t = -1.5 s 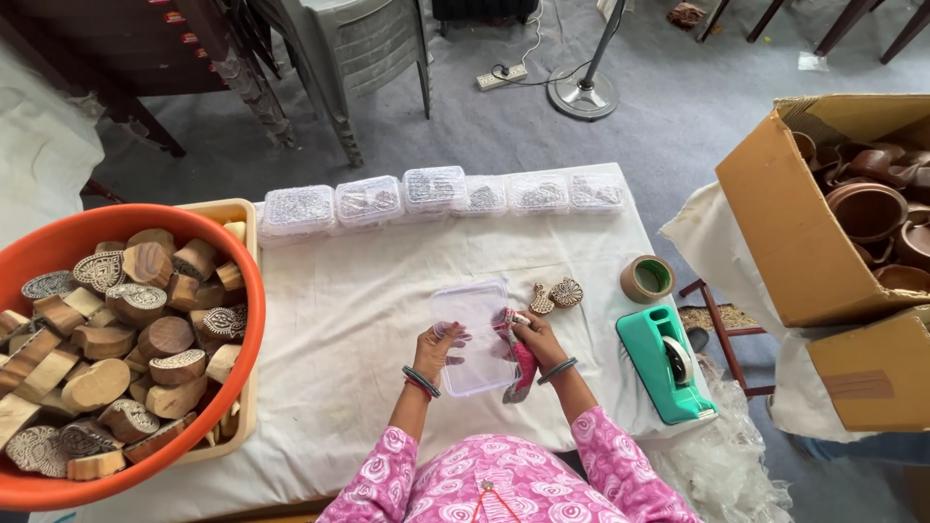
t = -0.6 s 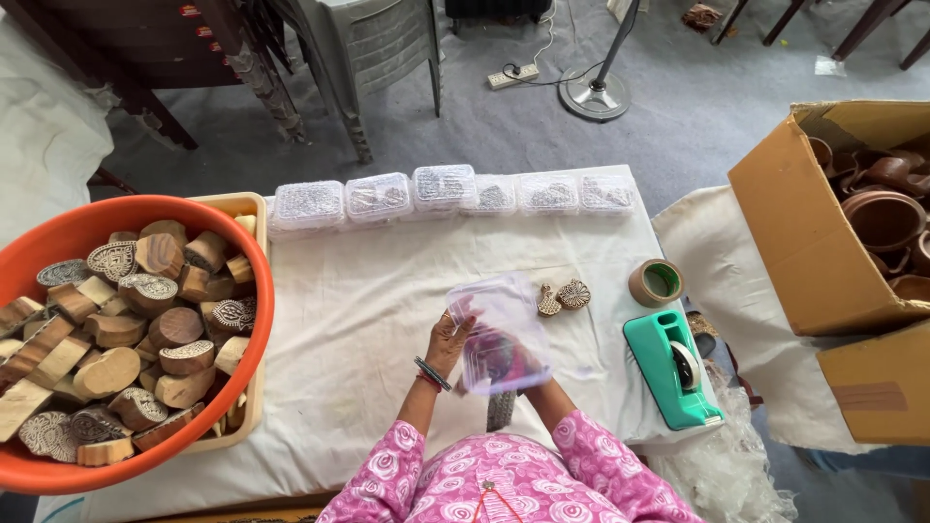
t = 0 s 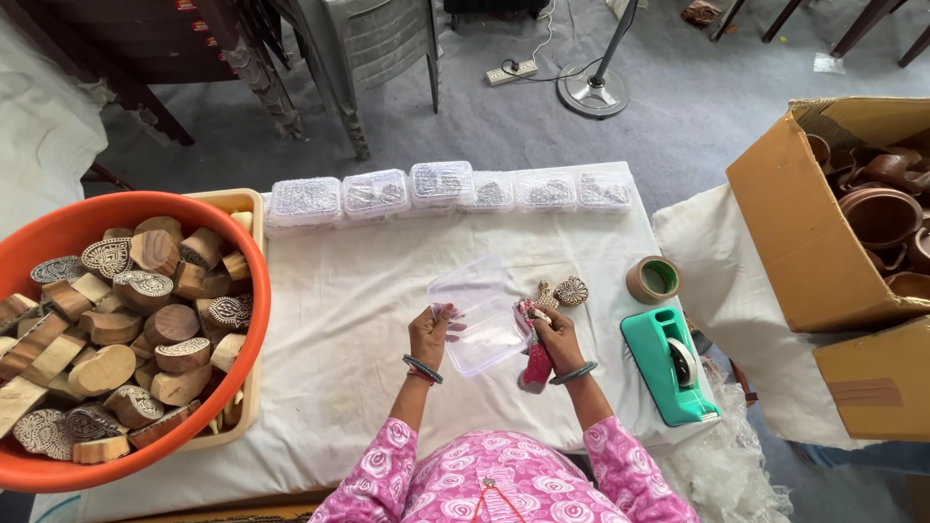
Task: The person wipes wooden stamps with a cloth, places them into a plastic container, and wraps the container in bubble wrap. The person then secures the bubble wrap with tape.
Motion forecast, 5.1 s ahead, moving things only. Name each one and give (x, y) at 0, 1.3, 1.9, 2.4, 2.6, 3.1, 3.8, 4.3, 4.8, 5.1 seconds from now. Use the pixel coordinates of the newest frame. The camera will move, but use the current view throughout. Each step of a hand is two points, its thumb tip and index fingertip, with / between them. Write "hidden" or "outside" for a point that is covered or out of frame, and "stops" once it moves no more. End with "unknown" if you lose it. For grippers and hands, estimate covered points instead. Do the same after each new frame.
round carved wooden stamp: (571, 291) (571, 291) (571, 291) (571, 291) (571, 291) (571, 291) (570, 291) (547, 299) (485, 310) (490, 310)
left hand: (450, 305)/(456, 311) (446, 301)/(450, 293) (451, 313)/(433, 299) (457, 335)/(449, 311) (456, 336)/(448, 308) (458, 337)/(447, 305) (457, 336)/(447, 304) (460, 336)/(439, 294) stops
right hand: (533, 320)/(526, 308) (543, 354)/(539, 333) (505, 309)/(508, 314) (514, 315)/(517, 309) (555, 308)/(558, 303) (547, 311)/(549, 280) (579, 306)/(566, 269) (545, 319)/(554, 285) (489, 327)/(492, 293) (510, 321)/(494, 295)

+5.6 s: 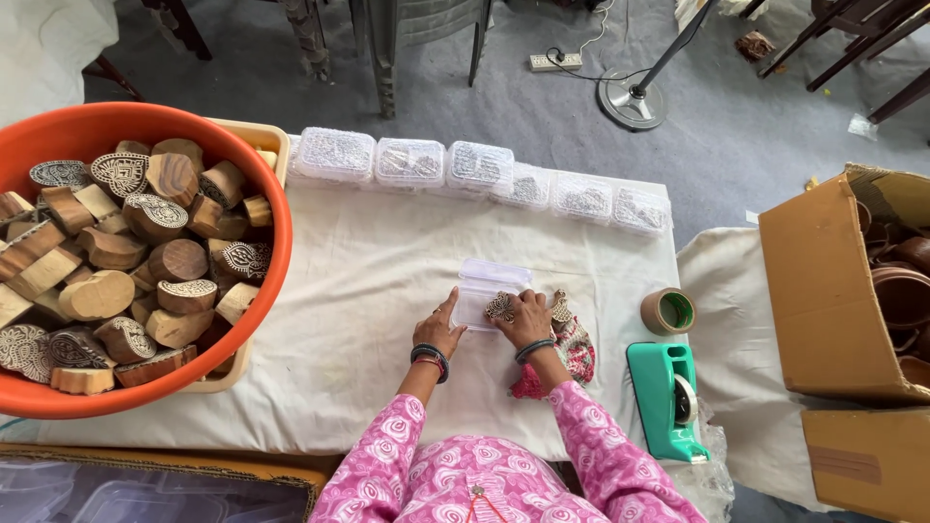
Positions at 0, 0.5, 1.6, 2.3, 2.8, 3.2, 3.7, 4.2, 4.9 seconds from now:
peacock-shaped wooden stamp: (561, 308) (561, 308) (490, 316) (470, 308) stops
left hand: (465, 329)/(454, 286) (464, 330)/(453, 287) (465, 329)/(454, 287) (466, 330)/(457, 291) (465, 330)/(460, 305) (464, 331)/(462, 307) (464, 331)/(464, 307) (465, 331)/(465, 305) (465, 332)/(453, 287)
right hand: (493, 322)/(511, 297) (562, 314)/(574, 302) (476, 332)/(498, 306) (492, 329)/(501, 317) (501, 326)/(519, 307) (497, 326)/(515, 305) (498, 327)/(513, 302) (498, 326)/(514, 301) (530, 303)/(552, 277)

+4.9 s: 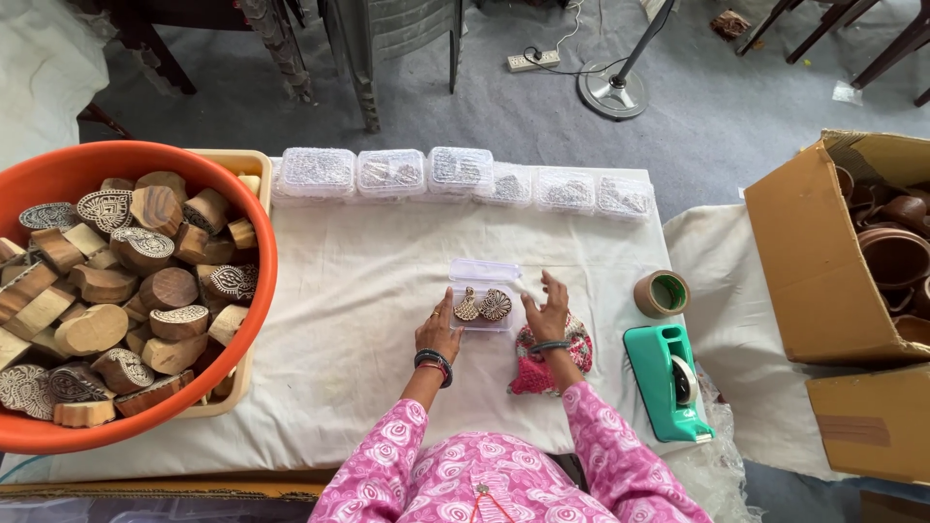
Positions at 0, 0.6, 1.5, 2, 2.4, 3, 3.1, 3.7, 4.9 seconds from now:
clear plastic container with hinged lid: (482, 299) (482, 303) (482, 300) (482, 303) (482, 306) (480, 305) (479, 306) (480, 306) (493, 315)
left hand: (462, 330)/(446, 286) (463, 329)/(444, 285) (463, 331)/(449, 288) (464, 331)/(448, 287) (450, 316)/(440, 289) (462, 334)/(455, 303) (462, 336)/(455, 304) (462, 334)/(453, 305) (488, 356)/(489, 321)
right hand: (524, 296)/(543, 268) (512, 301)/(518, 274) (489, 324)/(500, 290) (522, 303)/(529, 270) (514, 333)/(500, 313) (500, 324)/(507, 299) (501, 324)/(508, 298) (504, 323)/(509, 298) (597, 407)/(601, 400)

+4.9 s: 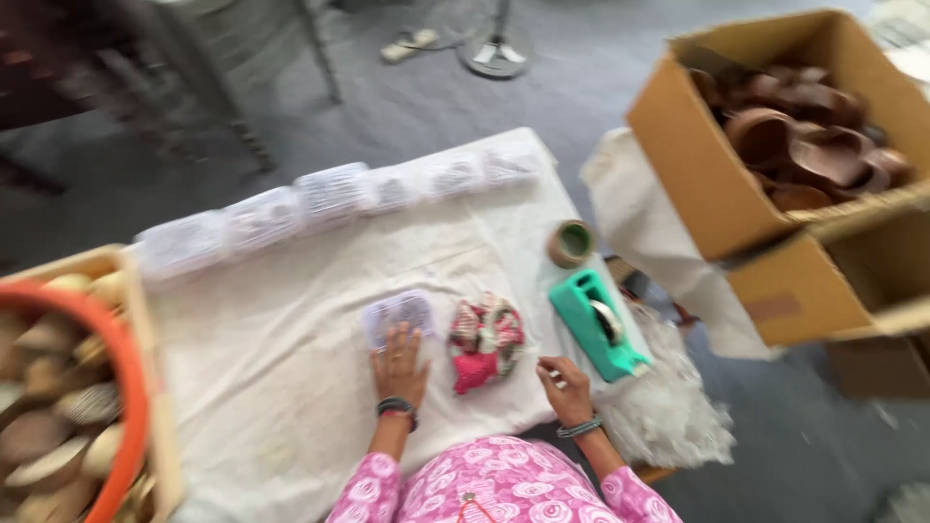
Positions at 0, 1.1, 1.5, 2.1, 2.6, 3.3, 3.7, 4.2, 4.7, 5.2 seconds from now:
clear bubble wrap sheet: hidden (662, 357) (690, 314) (476, 333) (481, 351) (463, 349) (446, 342) (442, 335) (419, 347) (412, 328)
left hand: (429, 360)/(416, 328) (421, 370)/(405, 339) (426, 367)/(407, 336) (456, 347)/(448, 322) (441, 352)/(429, 328) (433, 345)/(429, 337) (387, 346)/(392, 341) (412, 329)/(413, 325) (397, 322)/(402, 317) (354, 329)/(361, 327)
right hand: (540, 366)/(541, 358) (680, 359)/(684, 361) (730, 325)/(727, 322) (512, 322)/(514, 315) (497, 316)/(492, 310) (465, 329)/(467, 316) (484, 314)/(478, 313) (468, 305)/(466, 306) (420, 333)/(408, 313) (469, 285)/(467, 283)

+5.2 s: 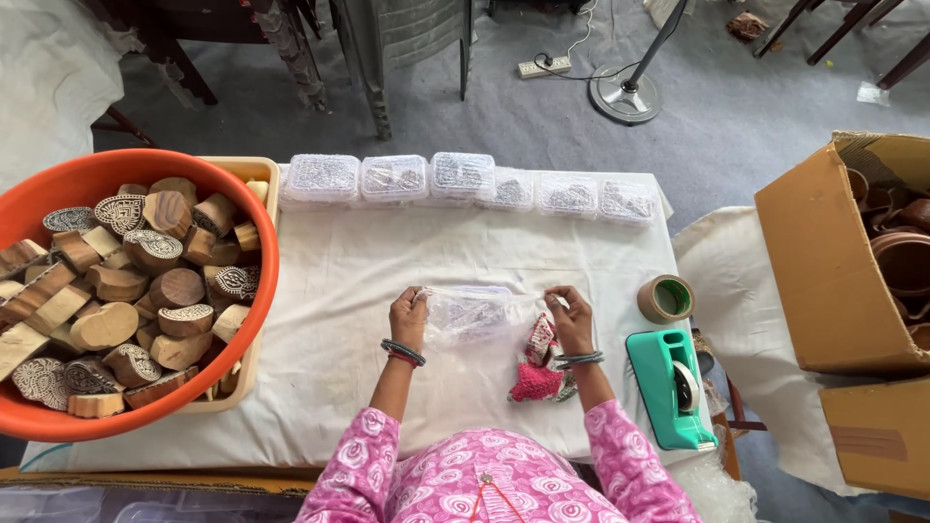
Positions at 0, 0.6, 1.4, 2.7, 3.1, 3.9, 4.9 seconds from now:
clear bubble wrap sheet: (480, 314) (479, 312) (475, 311) (486, 333) (488, 325) (496, 342) (484, 311)
left hand: (429, 292)/(435, 294) (456, 295)/(462, 295) (457, 293)/(461, 292) (415, 282)/(420, 286) (416, 282)/(418, 278) (448, 300)/(476, 268) (427, 291)/(436, 251)
right hand: (547, 297)/(545, 294) (476, 350)/(488, 332) (478, 350)/(488, 312) (547, 302)/(543, 303) (550, 288)/(547, 288) (492, 307)/(493, 284) (520, 288)/(520, 270)

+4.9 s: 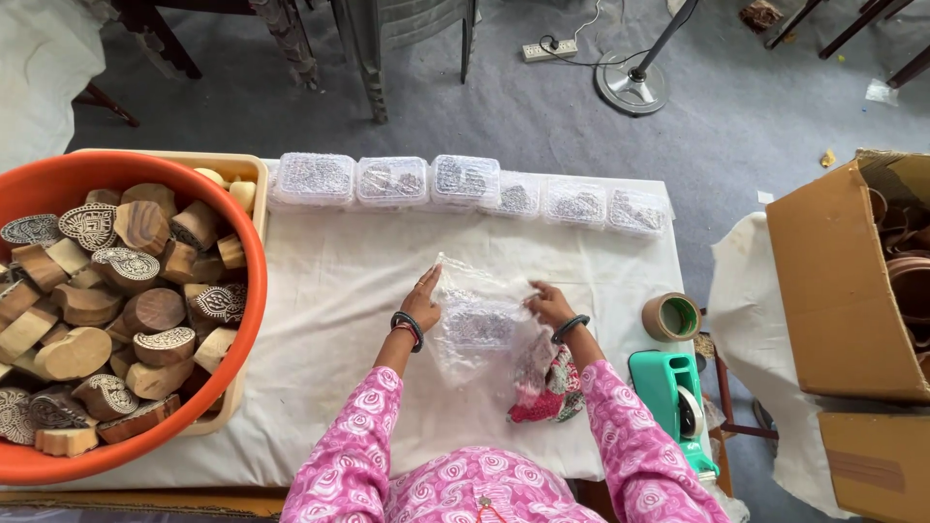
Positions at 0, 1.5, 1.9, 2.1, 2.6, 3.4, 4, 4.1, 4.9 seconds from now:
left hand: (429, 305)/(440, 263) (443, 354)/(447, 356) (437, 348)/(446, 356) (432, 347)/(438, 360) (418, 330)/(415, 314) (500, 353)/(474, 292) (493, 359)/(474, 294) (491, 359)/(475, 294) (468, 363)/(461, 290)
right hand: (526, 303)/(525, 283) (529, 300)/(538, 284) (472, 333)/(482, 300) (471, 334)/(481, 302) (471, 334)/(480, 300) (531, 299)/(536, 278) (547, 315)/(553, 310) (554, 315)/(560, 307) (496, 369)/(510, 295)

